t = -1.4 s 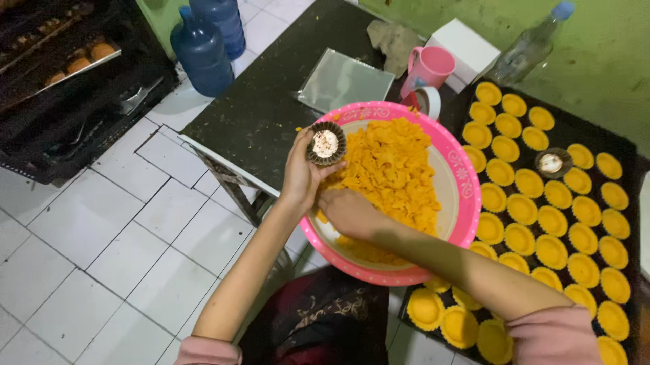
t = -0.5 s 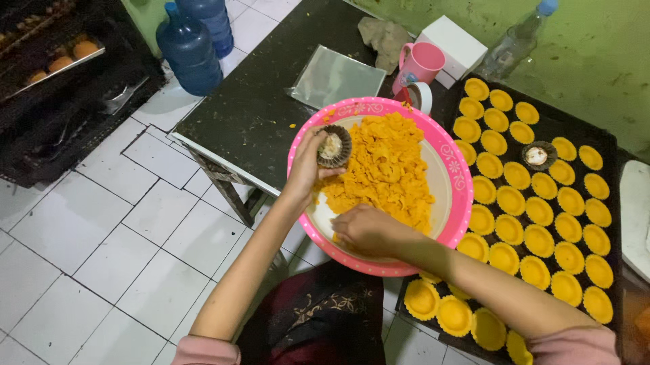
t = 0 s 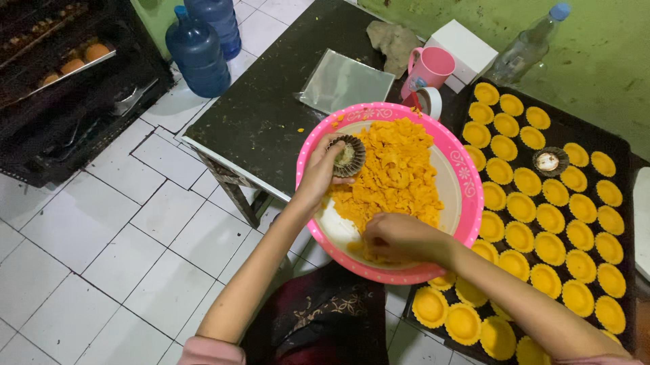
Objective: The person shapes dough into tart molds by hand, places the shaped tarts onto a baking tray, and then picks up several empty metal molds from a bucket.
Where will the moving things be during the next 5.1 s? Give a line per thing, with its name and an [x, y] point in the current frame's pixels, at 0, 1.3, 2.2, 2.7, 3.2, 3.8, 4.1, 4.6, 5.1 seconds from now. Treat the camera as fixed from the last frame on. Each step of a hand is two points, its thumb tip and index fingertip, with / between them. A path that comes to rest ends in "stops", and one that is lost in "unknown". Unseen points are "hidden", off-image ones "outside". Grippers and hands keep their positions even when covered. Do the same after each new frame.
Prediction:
fluted metal tart mold: [345, 156] [348, 155] [352, 159] [353, 160] [361, 170] [357, 161] [370, 164] stops
left hand: [343, 145]/[347, 139] [345, 144]/[351, 137] [347, 145]/[354, 139] [352, 146]/[358, 140] [357, 147]/[359, 147] [362, 144]/[367, 137] [362, 151]/[369, 146] [373, 165]/[360, 150] [374, 167]/[366, 136]
right hand: [369, 249]/[375, 248] [388, 226]/[373, 230] [395, 256]/[385, 248] [426, 223]/[407, 211] [418, 181]/[416, 167] [374, 161]/[371, 152] [354, 173]/[366, 147] [377, 150]/[374, 143] [381, 155]/[381, 159]

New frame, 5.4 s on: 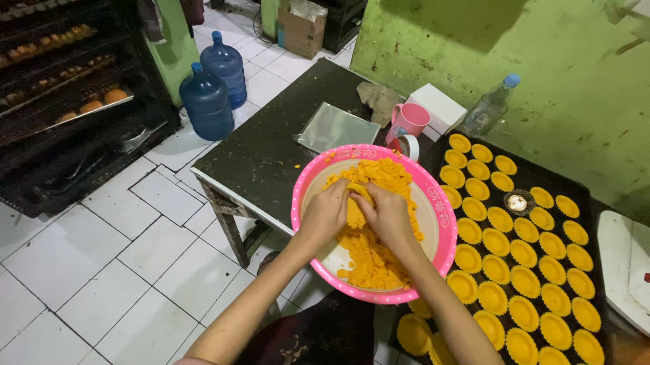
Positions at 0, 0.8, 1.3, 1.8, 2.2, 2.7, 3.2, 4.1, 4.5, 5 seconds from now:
fluted metal tart mold: [354, 205] [354, 200] [357, 207] [361, 211] [362, 208] [364, 211] [364, 214] [359, 212] [353, 208] [356, 235]
left hand: [345, 194]/[352, 186] [352, 195]/[346, 185] [351, 203]/[355, 192] [354, 212]/[357, 183] [354, 208]/[359, 161] [352, 207]/[358, 162] [356, 208]/[364, 162] [365, 217]/[368, 182] [359, 198]/[357, 204] [363, 236]/[361, 230]
right hand: [354, 197]/[356, 190] [359, 194]/[366, 196] [355, 195]/[360, 185] [364, 196]/[369, 190] [362, 196]/[372, 196] [361, 196]/[370, 185] [359, 204]/[368, 196] [359, 206]/[363, 198] [353, 223]/[358, 177] [364, 220]/[363, 207]

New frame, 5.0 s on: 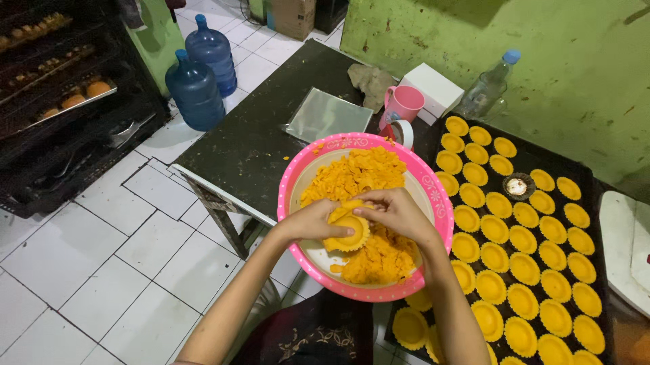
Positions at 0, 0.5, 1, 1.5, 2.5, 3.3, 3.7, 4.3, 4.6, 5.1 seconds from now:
fluted metal tart mold: [347, 229] [343, 214] [340, 208] [344, 213] [342, 205] [339, 202] [346, 201] [342, 222] [334, 227] [336, 234]
left hand: [354, 230]/[352, 224] [355, 207]/[353, 199] [341, 182]/[353, 184] [345, 187]/[363, 197] [333, 177]/[344, 186] [346, 201]/[351, 182] [344, 203]/[349, 181] [351, 184]/[360, 189] [328, 168]/[357, 181] [334, 171]/[362, 189]
right hand: [355, 214]/[354, 200] [367, 192]/[367, 179] [336, 219]/[348, 186] [365, 180]/[359, 196] [337, 218]/[343, 189] [367, 182]/[360, 175] [348, 193]/[357, 189] [339, 209]/[343, 199] [329, 218]/[335, 201] [325, 222]/[331, 210]

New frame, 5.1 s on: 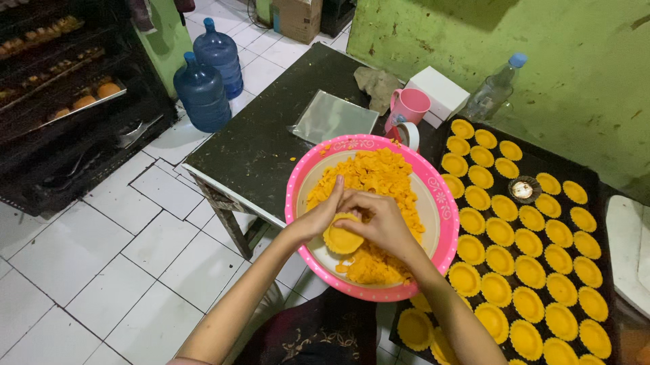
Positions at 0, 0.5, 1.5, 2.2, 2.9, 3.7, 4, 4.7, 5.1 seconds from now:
fluted metal tart mold: [343, 233] [343, 223] [348, 215] [340, 222] [348, 233] [341, 211] [346, 218] [344, 205] [344, 216]
left hand: [343, 172]/[369, 190] [340, 167]/[373, 183] [342, 170]/[369, 190] [329, 167]/[357, 199] [362, 179]/[372, 202] [344, 185]/[350, 198] [348, 193]/[356, 206] [339, 177]/[355, 188] [344, 190]/[350, 204]
right hand: [333, 222]/[339, 210] [340, 211]/[349, 206] [346, 206]/[354, 200] [352, 223]/[351, 207] [357, 202]/[350, 200] [352, 216]/[354, 197] [361, 203]/[359, 203] [344, 221]/[354, 190] [358, 201]/[357, 203]

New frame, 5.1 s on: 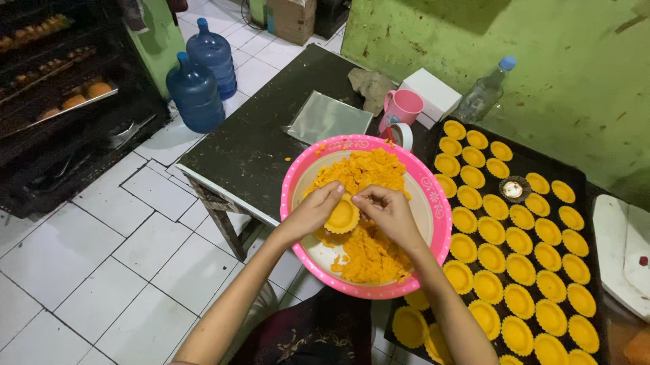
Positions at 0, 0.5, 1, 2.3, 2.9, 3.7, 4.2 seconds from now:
fluted metal tart mold: [340, 214] [342, 205] [386, 195] hidden [494, 181] stops
fluted metal tart mold: [514, 190] [514, 190] [514, 190] [482, 150] [321, 178] [323, 184] [324, 186]
left hand: [340, 188]/[346, 202] [349, 206]/[354, 185] [348, 199]/[354, 177] [340, 192]/[354, 197] [307, 160]/[317, 158] [317, 158]/[324, 160] [318, 166]/[326, 169]
right hand: [354, 199]/[353, 201] [372, 183]/[368, 172] [373, 205]/[370, 168] [497, 149]/[498, 143] [389, 167]/[377, 151] [385, 173]/[384, 166] [370, 197]/[377, 190]

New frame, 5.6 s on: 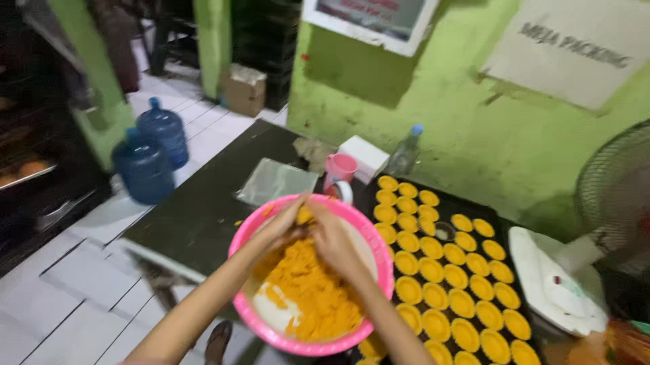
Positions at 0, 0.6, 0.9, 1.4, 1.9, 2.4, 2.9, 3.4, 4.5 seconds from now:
fluted metal tart mold: [302, 223] [309, 221] [301, 224] [313, 230] [315, 225] [314, 226] [316, 234] [316, 241] [314, 247]
fluted metal tart mold: [444, 232] [444, 232] [444, 232] [444, 232] [444, 232] [444, 232] [444, 232] [442, 233] [385, 205]
left hand: [314, 196]/[308, 202] [322, 211]/[318, 203] [302, 208]/[302, 205] [309, 209]/[313, 210] [309, 216]/[311, 209] [312, 219]/[311, 211] [317, 227]/[320, 222] [320, 231]/[319, 230] [316, 237]/[316, 234]
right hand: [312, 230]/[305, 208] [331, 209]/[326, 195] [323, 217]/[321, 208] [313, 227]/[322, 239] [308, 230]/[316, 221] [314, 225]/[323, 213] [398, 210]/[402, 198] [445, 238]/[452, 227] [385, 209]/[385, 206]

